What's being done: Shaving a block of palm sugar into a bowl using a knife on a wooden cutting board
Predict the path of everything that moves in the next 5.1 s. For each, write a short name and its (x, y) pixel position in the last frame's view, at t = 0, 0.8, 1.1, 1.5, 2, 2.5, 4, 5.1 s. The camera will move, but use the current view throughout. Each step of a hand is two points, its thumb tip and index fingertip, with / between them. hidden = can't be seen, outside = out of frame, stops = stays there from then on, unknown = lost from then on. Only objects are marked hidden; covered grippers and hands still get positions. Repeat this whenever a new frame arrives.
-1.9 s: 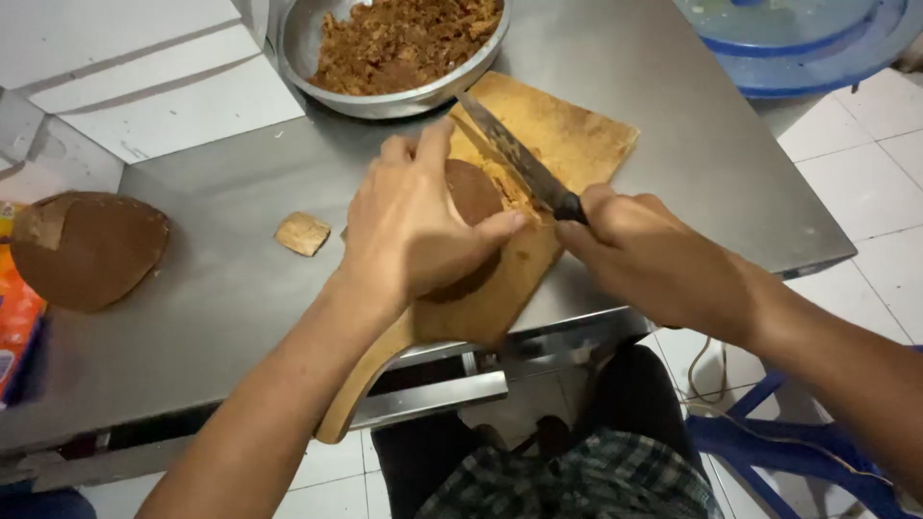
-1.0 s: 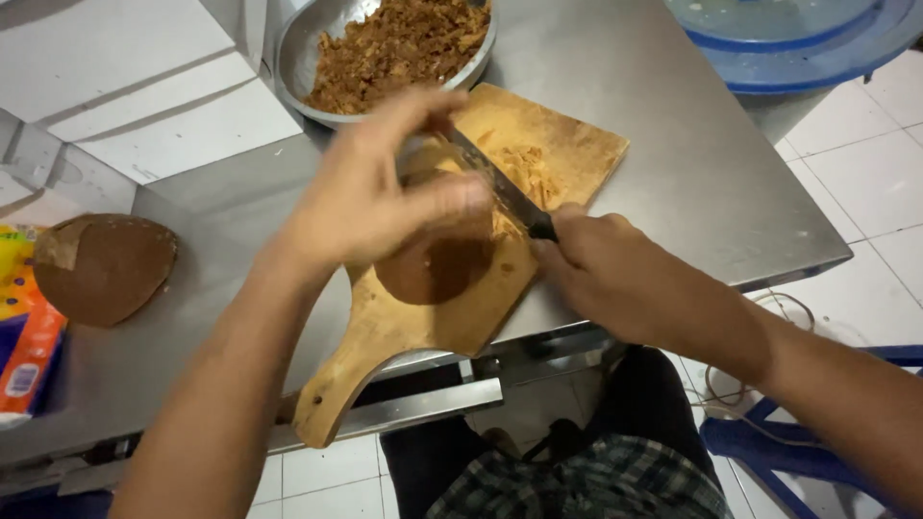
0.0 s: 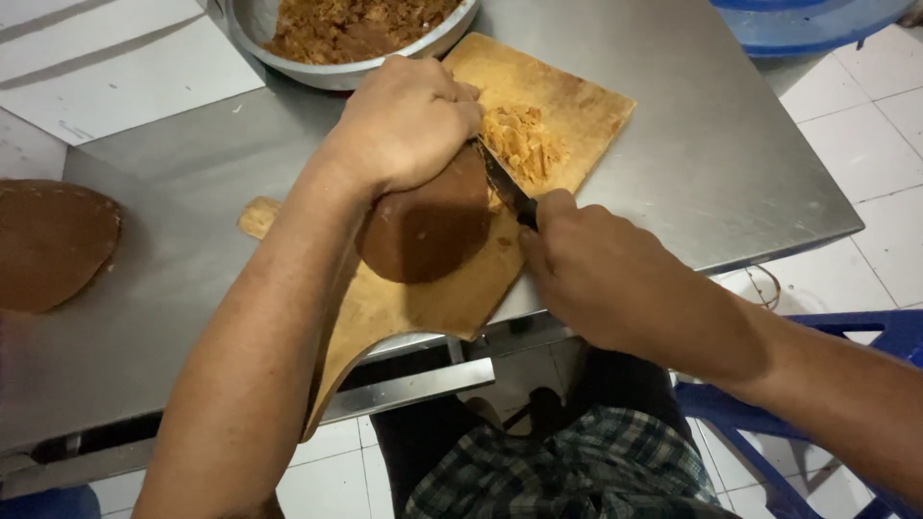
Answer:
black-handled kitchen knife: (508, 187) (499, 168) (501, 169) (505, 180) (509, 196) (510, 205) (502, 192) (508, 209)
left hand: (468, 115)/(459, 139) (445, 82)/(457, 94) (443, 73)/(415, 110) (441, 95)/(404, 105) (447, 116)/(408, 111) (454, 120)/(415, 132) (446, 105)/(396, 106) (451, 109)/(430, 114)
right hand: (520, 233)/(548, 246) (518, 216)/(555, 253) (521, 219)/(562, 248) (521, 235)/(563, 253) (525, 247)/(561, 255) (534, 257)/(571, 273) (514, 250)/(558, 254) (528, 269)/(555, 278)

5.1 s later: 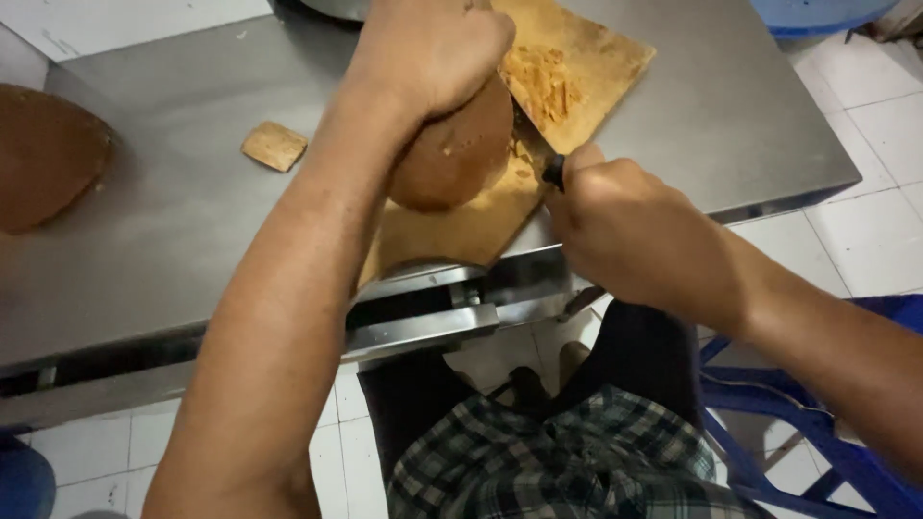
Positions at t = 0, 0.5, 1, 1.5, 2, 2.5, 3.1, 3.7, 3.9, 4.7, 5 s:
black-handled kitchen knife: (534, 144) (530, 143) (552, 91) (546, 67) (573, 51) (544, 63) (529, 68) (561, 50) (545, 86) (552, 76) (541, 89)
partly shaved palm sugar block: (451, 146) (437, 142) (438, 140) (441, 119) (431, 128) (424, 132) (428, 125) (432, 130) (433, 131) (439, 125) (440, 125)
left hand: (482, 39)/(460, 40) (478, 50)/(450, 52) (463, 20)/(456, 1) (508, 150)/(434, 35) (477, 94)/(445, 19) (479, 59)/(449, 6) (489, 167)/(460, 40) (483, 174)/(453, 52) (483, 175)/(453, 51) (484, 198)/(455, 45) (481, 191)/(456, 44)
right hand: (551, 205)/(575, 218) (557, 205)/(583, 215) (571, 134)/(591, 165) (588, 111)/(598, 138) (618, 93)/(623, 109) (578, 93)/(610, 120) (568, 95)/(595, 122) (600, 80)/(618, 115) (580, 119)/(615, 152) (598, 110)/(618, 158) (568, 117)/(606, 153)

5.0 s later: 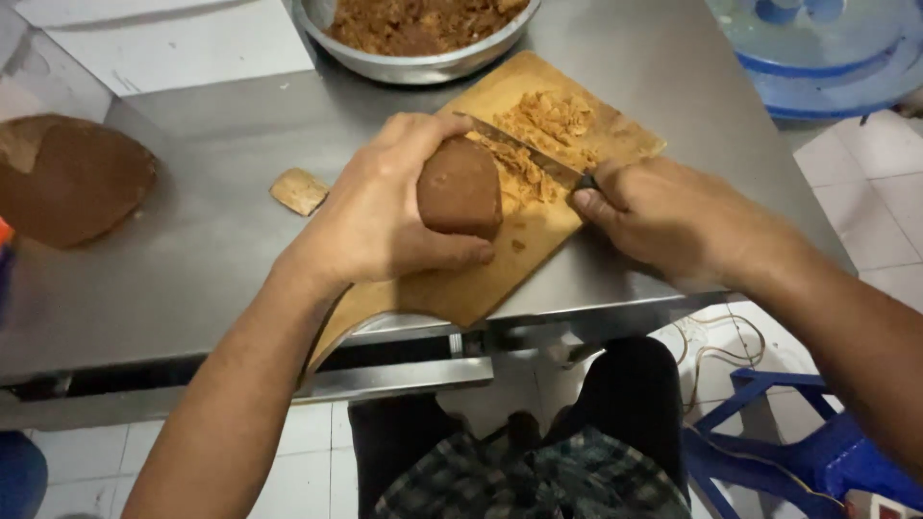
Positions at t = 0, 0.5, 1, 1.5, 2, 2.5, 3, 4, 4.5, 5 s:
black-handled kitchen knife: (549, 166) (540, 169) (542, 153) (558, 144) (554, 152) (554, 149) (552, 152) (597, 87) (608, 104) (580, 116)
right hand: (573, 195)/(607, 228) (559, 197)/(592, 233) (576, 183)/(593, 225) (578, 176)/(609, 194) (576, 181)/(609, 206) (583, 181)/(617, 198) (583, 180)/(614, 199) (612, 117)/(646, 147) (638, 136)/(673, 147) (599, 146)/(626, 168)

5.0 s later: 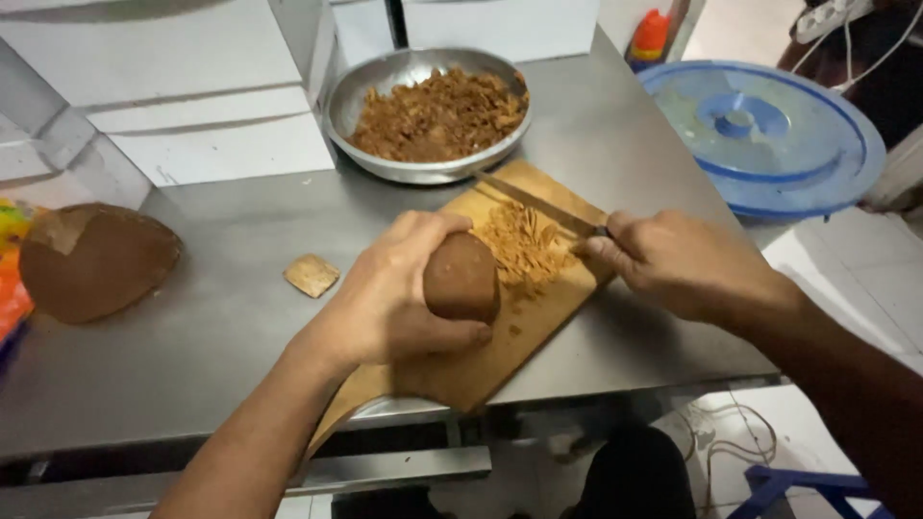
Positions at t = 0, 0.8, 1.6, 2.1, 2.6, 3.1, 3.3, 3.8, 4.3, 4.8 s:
black-handled kitchen knife: (565, 218) (556, 233) (542, 240) (538, 247) (521, 295) (541, 251) (546, 249) (541, 258) (540, 260) (541, 267)
partly shaved palm sugar block: (456, 281) (456, 282) (456, 283) (450, 275) (409, 243) (478, 270) (473, 275) (467, 281) (461, 284) (460, 286)
left hand: (482, 338)/(474, 227) (482, 335)/(472, 227) (480, 331)/(471, 228) (476, 320)/(471, 222) (441, 277)/(407, 186) (507, 321)/(497, 218) (515, 309)/(506, 218) (530, 152)/(524, 141) (529, 188)/(544, 182) (536, 208)/(543, 208)
right hand: (582, 244)/(609, 262) (578, 258)/(600, 266) (575, 265)/(605, 306) (585, 279)/(609, 301) (551, 324)/(558, 329) (576, 291)/(587, 314) (579, 282)/(595, 309) (557, 300)/(576, 315) (548, 303)/(575, 332) (551, 310)/(581, 333)

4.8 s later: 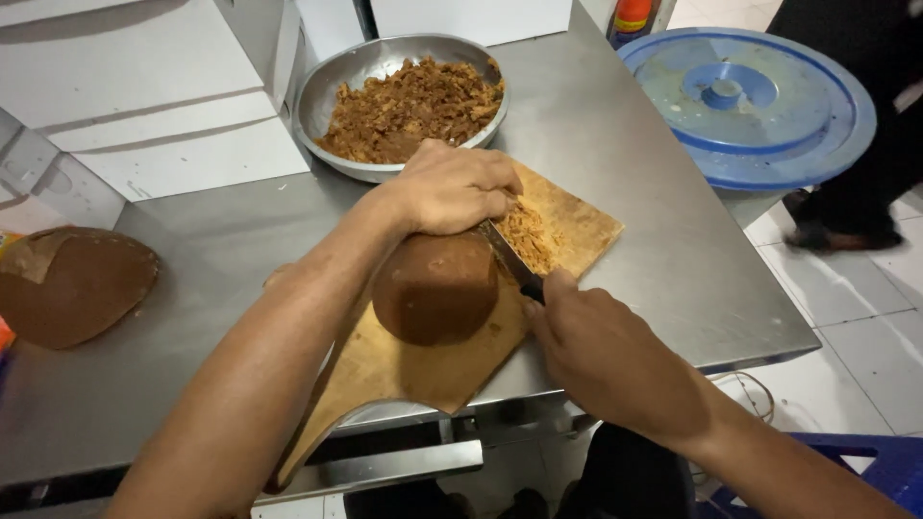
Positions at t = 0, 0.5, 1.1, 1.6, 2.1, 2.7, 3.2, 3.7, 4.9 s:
black-handled kitchen knife: (513, 262) (514, 260) (513, 261) (515, 268) (522, 282) (513, 255) (515, 277) (531, 235) (511, 267)
left hand: (506, 201)/(517, 199) (489, 171)/(498, 166) (462, 202)/(484, 191) (462, 199)/(470, 220) (469, 221)/(447, 240) (457, 201)/(465, 177) (459, 194)/(432, 234) (468, 181)/(486, 193) (454, 344)/(460, 215)
right hand: (525, 305)/(556, 326) (534, 306)/(554, 309) (523, 303)/(551, 326) (530, 310)/(557, 326) (530, 316)/(559, 328) (529, 297)/(546, 316) (529, 322)/(559, 326) (553, 270)/(580, 300) (528, 295)/(542, 313)

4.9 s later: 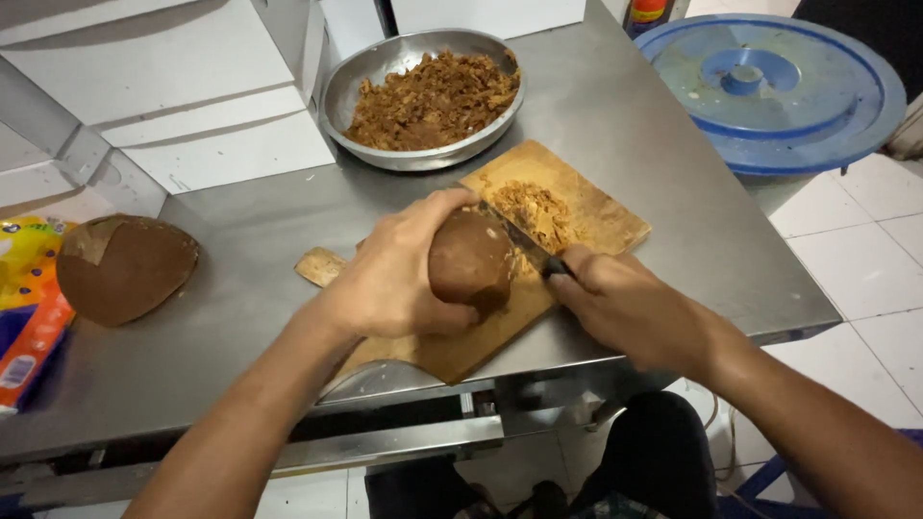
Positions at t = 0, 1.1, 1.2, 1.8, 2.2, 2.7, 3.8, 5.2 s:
left hand: (476, 318)/(481, 196) (537, 180)/(506, 227) (535, 179)/(508, 226) (545, 184)/(488, 217) (540, 132)/(497, 173) (530, 148)/(539, 115) (532, 154)/(539, 114) (534, 147)/(534, 95)
right hand: (546, 273)/(560, 293) (541, 308)/(571, 313) (537, 307)/(566, 309) (540, 309)/(573, 310) (543, 289)/(582, 314) (537, 300)/(569, 298) (541, 304)/(574, 306) (558, 307)/(556, 291)

